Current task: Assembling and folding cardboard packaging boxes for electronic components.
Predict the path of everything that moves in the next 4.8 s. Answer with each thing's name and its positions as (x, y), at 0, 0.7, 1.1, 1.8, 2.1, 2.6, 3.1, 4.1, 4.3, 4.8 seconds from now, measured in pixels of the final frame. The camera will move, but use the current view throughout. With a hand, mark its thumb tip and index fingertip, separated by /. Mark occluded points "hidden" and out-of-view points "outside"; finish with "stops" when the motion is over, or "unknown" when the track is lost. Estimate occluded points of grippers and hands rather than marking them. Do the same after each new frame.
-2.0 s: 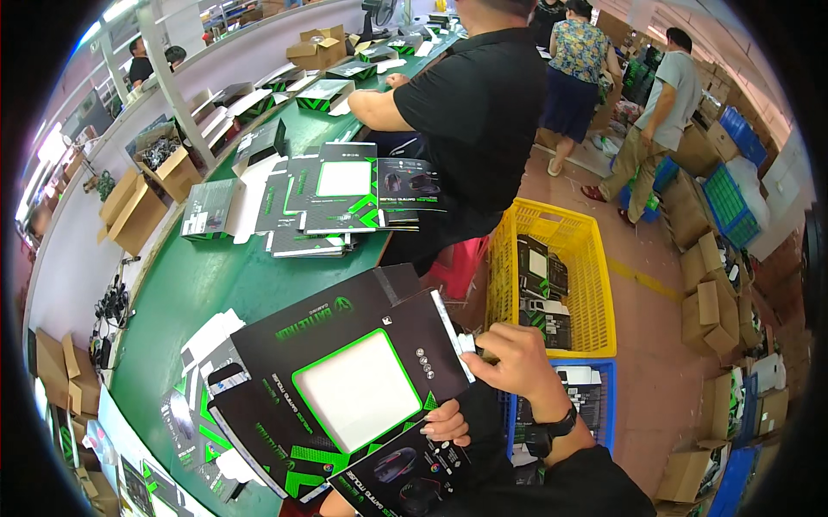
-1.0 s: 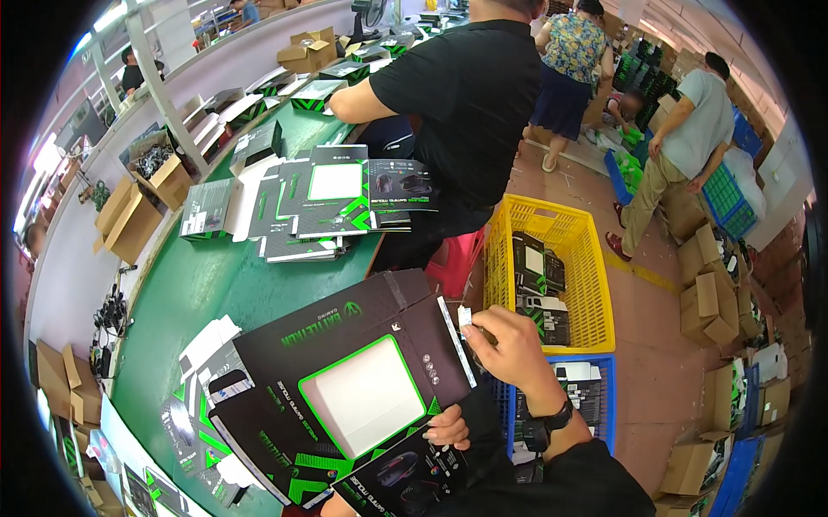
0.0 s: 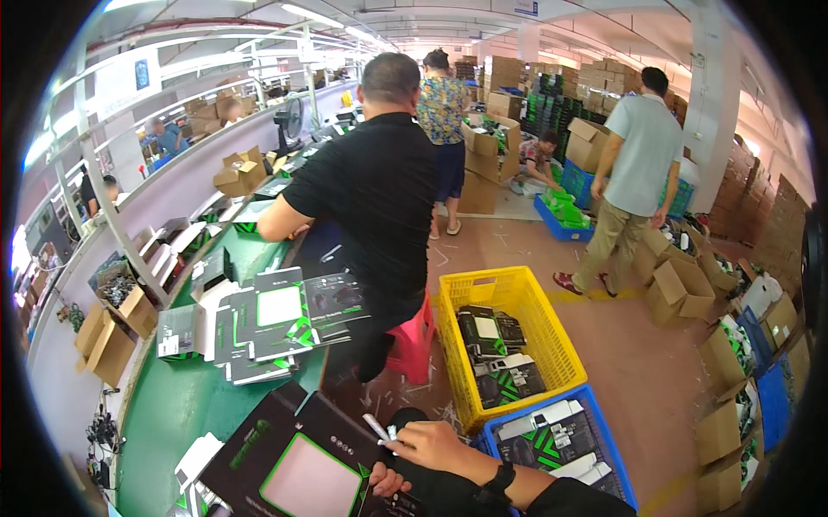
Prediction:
black and green mouse box: (304, 468) (414, 461) (405, 467) (401, 465) (394, 468) (389, 471) (394, 469) (406, 485) stops
small brass-colored knife: hidden hidden hidden (381, 451) hidden hidden hidden hidden (413, 444) (413, 447)
left hand: (376, 475)/(375, 487) (339, 454)/(356, 453) (345, 448)/(347, 460) (402, 482)/(387, 462) (375, 483)/(362, 461) (368, 492)/(360, 472) (375, 484)/(363, 463) (360, 468)/(361, 466) (363, 466)/(358, 461) (364, 477)/(369, 470)
right hand: (390, 448)/(404, 444) (409, 458)/(418, 447) (454, 393)/(458, 382) (366, 458)/(378, 445) (411, 431)/(410, 423) (409, 455)/(405, 456) (412, 455)/(422, 418) (403, 447)/(407, 437) (393, 447)/(397, 441) (399, 450)/(397, 447)

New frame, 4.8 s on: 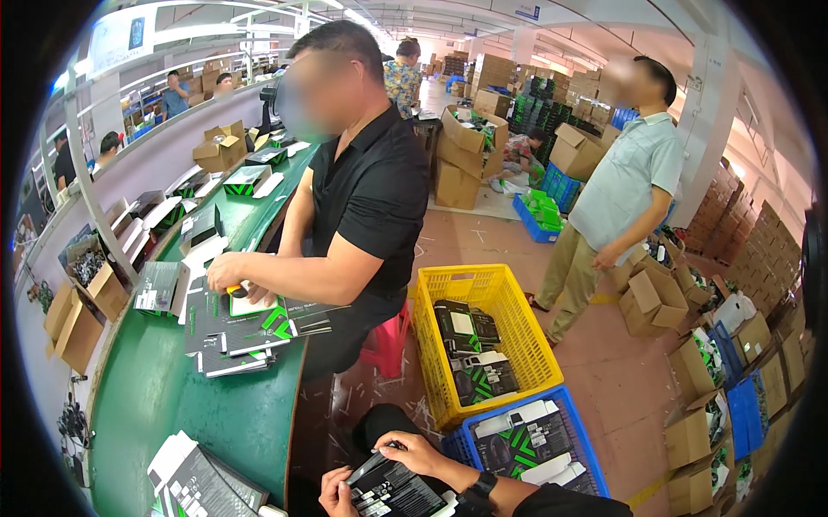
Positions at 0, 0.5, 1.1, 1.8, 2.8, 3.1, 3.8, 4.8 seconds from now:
black and green mouse box: (392, 489) (392, 490) (395, 488) (404, 489) (152, 369) (137, 345) stops
left hand: (344, 478)/(348, 470) (338, 479)/(348, 473) (356, 482)/(352, 479) (362, 482)/(360, 482) (109, 432)/(94, 415) unknown
right hand: (379, 450)/(376, 445) (379, 453)/(376, 449) (385, 462)/(378, 461) (390, 461)/(388, 458) (419, 429)/(418, 435) (401, 440)/(400, 447) (390, 459)/(391, 466) (396, 456)/(403, 472)

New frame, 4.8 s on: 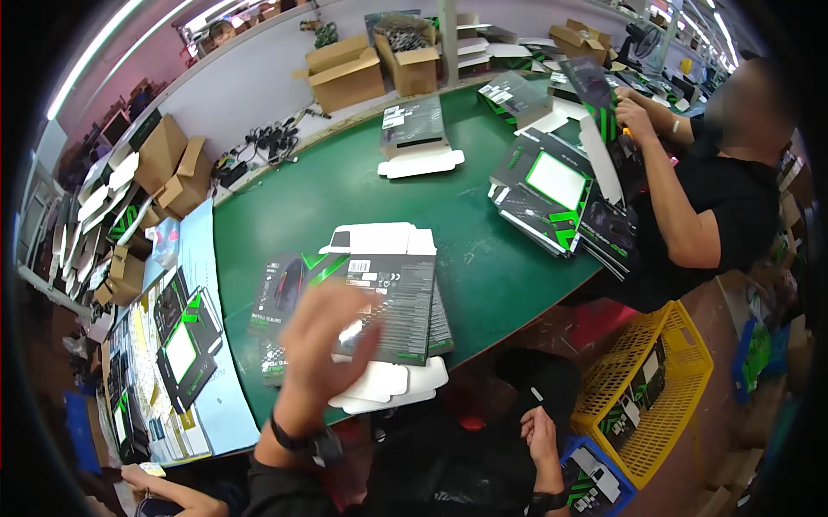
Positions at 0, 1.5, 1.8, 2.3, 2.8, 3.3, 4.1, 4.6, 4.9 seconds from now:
black and green mouse box: (362, 308) (362, 308) (362, 308) (362, 308) (370, 279) (436, 321) (493, 446) (491, 442) (526, 425)
small brass-colored knife: hidden hidden hidden hidden hidden (525, 420) (594, 433) hidden hidden
left hand: (361, 334)/(358, 328) outside/(470, 516) outside (309, 307)/(306, 242) (328, 295)/(320, 239) (374, 317)/(356, 286) (551, 441)/(531, 415) (536, 446)/(522, 419) (540, 388)/(533, 374)
right hand: (537, 409)/(522, 424) (495, 405)/(503, 412) (495, 404)/(503, 412) (497, 405)/(499, 413) (502, 407)/(498, 409) (538, 398)/(527, 400) (577, 415)/(594, 417) (560, 425)/(589, 427) (559, 456)/(596, 459)

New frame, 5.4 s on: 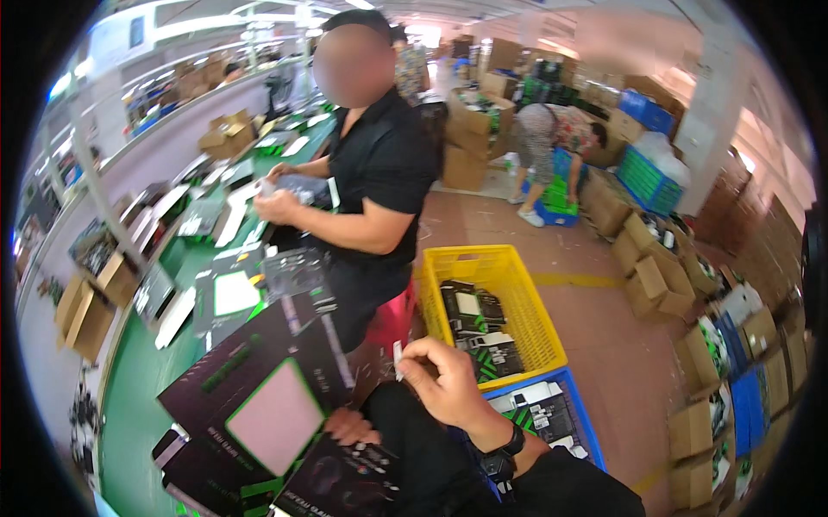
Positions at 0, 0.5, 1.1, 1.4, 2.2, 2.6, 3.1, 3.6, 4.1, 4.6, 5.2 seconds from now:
black and green mouse box: (272, 414) (311, 442) (312, 449) (312, 449) (295, 452) (295, 450) (299, 456) (316, 432) (277, 389) (308, 468) (369, 480)
small brass-colored knife: hidden (376, 336) (359, 344) (358, 356) (394, 374) (396, 374) (393, 381) hidden hidden hidden (399, 439)
left hand: (323, 420)/(322, 428) (376, 450)/(374, 456) (382, 459)/(379, 464) (385, 460)/(382, 466) (368, 465)/(368, 469) (373, 463)/(371, 468) (378, 466)/(377, 470) (372, 449)/(384, 464) (195, 399)/(227, 410) (279, 455)/(268, 475) (369, 456)/(346, 461)
right hand: (402, 359)/(409, 355) (359, 332)/(370, 327) (336, 350)/(354, 335) (335, 362)/(356, 353) (368, 374)/(381, 369) (371, 374)/(384, 370) (373, 390)/(390, 375) (387, 400)/(404, 390) (411, 382)/(425, 360) (452, 382)/(463, 340) (394, 458)/(396, 425)

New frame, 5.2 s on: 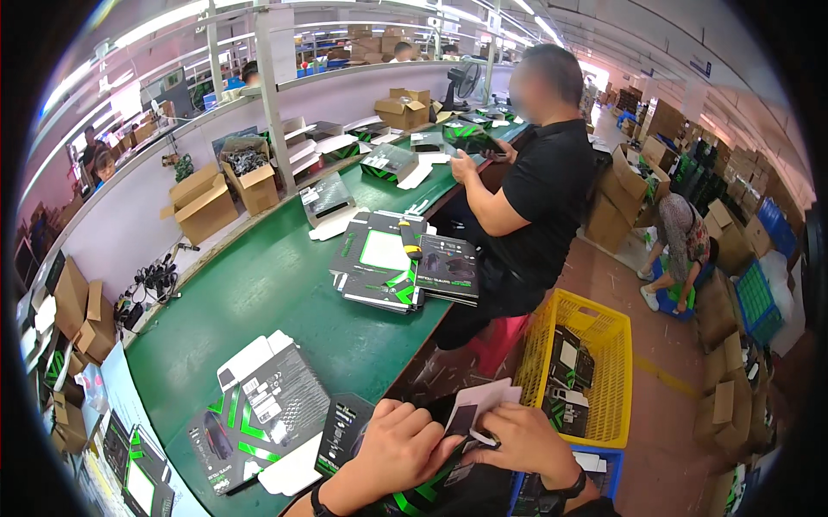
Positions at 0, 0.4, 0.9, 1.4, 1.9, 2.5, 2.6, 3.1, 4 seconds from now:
black and green mouse box: (433, 465) (505, 427) (450, 438) (449, 450) (440, 449) (441, 460) (437, 459) (441, 455) (447, 465)
small brass-colored knife: (483, 439) (498, 426) (513, 413) (504, 432) (501, 427) (493, 419) (492, 418) (486, 412) (490, 421)
left hand: (456, 443)/(435, 439) (502, 487)/(467, 421) (432, 452)/(433, 434) (433, 459)/(437, 441) (423, 464)/(427, 442) (423, 446)/(413, 429) (412, 439)/(408, 424) (410, 421)/(409, 413) (419, 440)/(423, 435)
right hand: (468, 455)/(486, 426) (476, 457)/(509, 443) (498, 426)/(491, 407) (492, 441)/(483, 428) (474, 440)/(496, 407) (465, 439)/(469, 435) (462, 435)/(467, 431) (463, 417)/(465, 415) (463, 425)/(461, 421)

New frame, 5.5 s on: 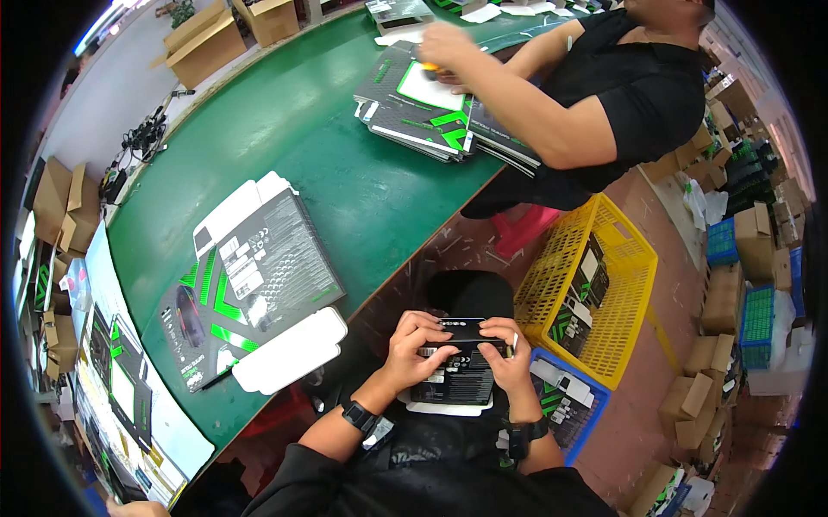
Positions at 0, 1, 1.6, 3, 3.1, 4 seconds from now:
black and green mouse box: (453, 368) (425, 226) (280, 84) stops
black and green mouse box: (252, 287) (252, 287) (243, 287) (363, 398) (360, 403) (350, 288)
left hand: (455, 349)/(448, 335) (389, 261)/(341, 196) (249, 277)/(204, 259) (410, 375)/(371, 335) (410, 381)/(374, 340) (427, 314)/(421, 330)
right hand: (477, 345)/(484, 334) (540, 300)/(534, 303) (480, 333)/(478, 339) (430, 331)/(448, 325) (424, 343)/(447, 332) (541, 229)/(555, 237)

